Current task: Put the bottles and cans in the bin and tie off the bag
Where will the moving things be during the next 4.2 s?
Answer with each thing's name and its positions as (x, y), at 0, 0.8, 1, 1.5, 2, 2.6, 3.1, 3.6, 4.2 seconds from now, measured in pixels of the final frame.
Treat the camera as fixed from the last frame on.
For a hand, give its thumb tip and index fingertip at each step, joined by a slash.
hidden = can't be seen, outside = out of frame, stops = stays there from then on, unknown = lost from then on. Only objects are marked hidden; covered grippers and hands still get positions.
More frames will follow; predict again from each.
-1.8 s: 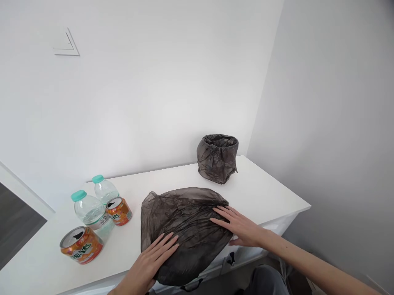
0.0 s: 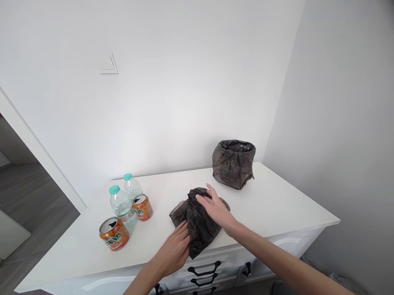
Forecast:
empty black plastic bag: (198, 222) (202, 232) (204, 230) (207, 222) (204, 224) (211, 225) (260, 197) (263, 197) (264, 200)
left hand: (187, 245)/(197, 244) (182, 235)/(189, 235) (182, 221)/(186, 208) (197, 236)/(202, 219) (195, 237)/(201, 221) (183, 224)/(185, 213) (187, 223)/(187, 218) (188, 224)/(189, 220) (187, 227)/(187, 215)
right hand: (199, 197)/(204, 186) (217, 235)/(216, 235) (212, 225)/(213, 220) (205, 235)/(201, 219) (210, 228)/(203, 218) (221, 222)/(223, 222) (264, 189)/(266, 177) (249, 198)/(253, 189) (219, 220)/(217, 207)

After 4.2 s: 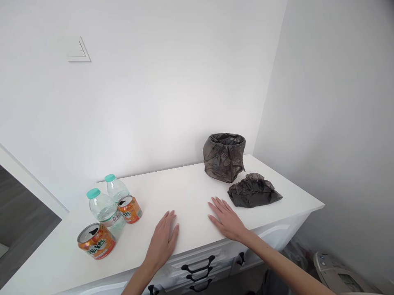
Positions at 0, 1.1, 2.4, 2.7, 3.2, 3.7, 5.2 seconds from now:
small brown plastic bin: (224, 159) (224, 159) (219, 161) (200, 182) (191, 200) stops
black bin liner bag: (224, 157) (224, 157) (217, 159) (196, 178) (189, 182) stops
clear bottle with teal cap: (103, 208) (103, 208) (103, 208) (103, 208) (103, 208) (65, 191) hidden
left hand: (176, 228)/(177, 216) (171, 226)/(171, 210) (166, 227)/(169, 212) (165, 229)/(168, 214) (96, 201)/(91, 192) (68, 177)/(62, 173) (153, 150)/(154, 151)
right hand: (210, 217)/(208, 204) (210, 217)/(209, 203) (219, 152)/(221, 151) (203, 174)/(205, 172) (228, 190)/(226, 201) (220, 203)/(222, 214) (220, 201)/(223, 211)

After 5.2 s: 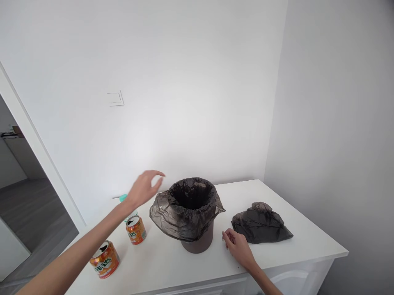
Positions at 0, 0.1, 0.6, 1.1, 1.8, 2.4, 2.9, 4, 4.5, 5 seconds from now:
clear bottle with teal cap: (129, 210) (129, 210) (128, 188) (200, 195) (203, 205) (203, 205) (203, 205) hidden hidden hidden
orange soda can: (136, 229) (136, 229) (136, 229) (136, 229) (136, 229) (162, 183) (194, 202) stops
orange soda can: (105, 260) (105, 260) (105, 260) (105, 260) (105, 260) (105, 260) (105, 260) (183, 184) (183, 193) (183, 193)
left hand: (163, 179)/(164, 178) (144, 182)/(143, 177) (127, 182)/(126, 177) (205, 192)/(205, 186) (149, 212)/(146, 204) (162, 186)/(160, 172) (151, 198)/(153, 188) (184, 178)/(182, 174) (178, 183)/(179, 180) (135, 259)/(132, 247)

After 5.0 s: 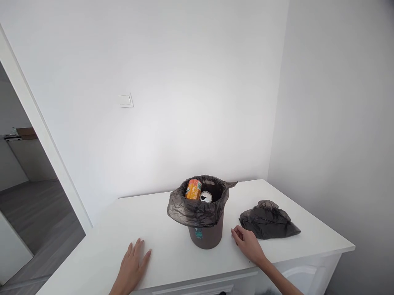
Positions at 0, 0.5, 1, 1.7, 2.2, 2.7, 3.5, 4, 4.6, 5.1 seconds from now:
black bin liner bag: (199, 205) (199, 205) (199, 205) (197, 195) (200, 187) (199, 197) (201, 183) (199, 186) (206, 192) (208, 194)
left hand: (148, 252)/(144, 242) (149, 256)/(145, 240) (160, 236)/(158, 231) (173, 178)/(169, 180) (158, 178)/(145, 176) (144, 215)/(145, 217) (172, 167)/(175, 169) (200, 158)/(192, 168) (205, 187)/(185, 172) (199, 186)/(203, 189)
right hand: (231, 230)/(237, 241) (231, 232)/(235, 242) (231, 213)/(229, 220) (228, 170)/(230, 159) (252, 175)/(256, 169) (260, 199)/(258, 202) (225, 155)/(218, 162) (187, 183)/(188, 169) (192, 159)/(190, 181) (194, 169)/(209, 185)

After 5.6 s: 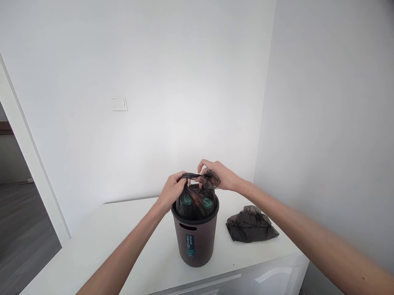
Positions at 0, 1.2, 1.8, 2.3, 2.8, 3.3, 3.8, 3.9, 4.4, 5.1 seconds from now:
empty black plastic bag: (251, 225) (251, 225) (251, 225) (251, 225) (251, 225) (251, 225) (248, 218) (254, 222) (284, 258) hidden
small brown plastic bin: (196, 235) (196, 235) (196, 235) (193, 234) (193, 221) (190, 211) (188, 213) (191, 214) (193, 230) (193, 230)
black bin liner bag: (196, 198) (191, 207) (190, 204) (225, 191) (247, 184) (236, 197) (234, 199) stops
left hand: (187, 183)/(188, 185) (184, 183)/(180, 191) (186, 173)/(185, 179) (189, 225)/(189, 219) (194, 222)/(191, 219) (187, 220)/(186, 216) (189, 215)/(187, 210) (189, 216)/(189, 207) (193, 290)/(196, 292) (204, 288)/(206, 291)
right hand: (200, 183)/(198, 176) (199, 214)/(194, 210) (190, 198)/(193, 200) unknown

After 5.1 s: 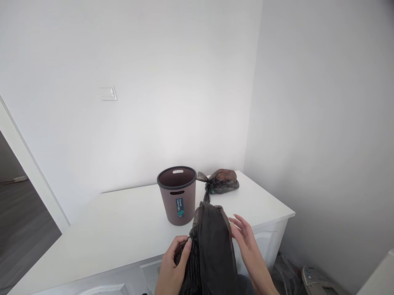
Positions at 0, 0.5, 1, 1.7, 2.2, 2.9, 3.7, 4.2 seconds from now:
empty black plastic bag: (208, 250) (192, 292) (192, 272) (182, 275) (177, 273) (188, 259) hidden (215, 277)
left hand: (190, 240)/(192, 245) (189, 243)/(191, 246) (161, 238)/(164, 223) (164, 247)/(164, 244) (140, 247)/(143, 249) (195, 235)/(198, 241) (169, 225)/(159, 221) (208, 260)/(185, 285)
right hand: (234, 224)/(233, 215) (204, 256)/(206, 237) (235, 236)/(228, 227) (216, 240)/(217, 233) (214, 241)/(213, 227) (229, 220)/(226, 201) (210, 240)/(224, 262) (226, 239)/(238, 267)

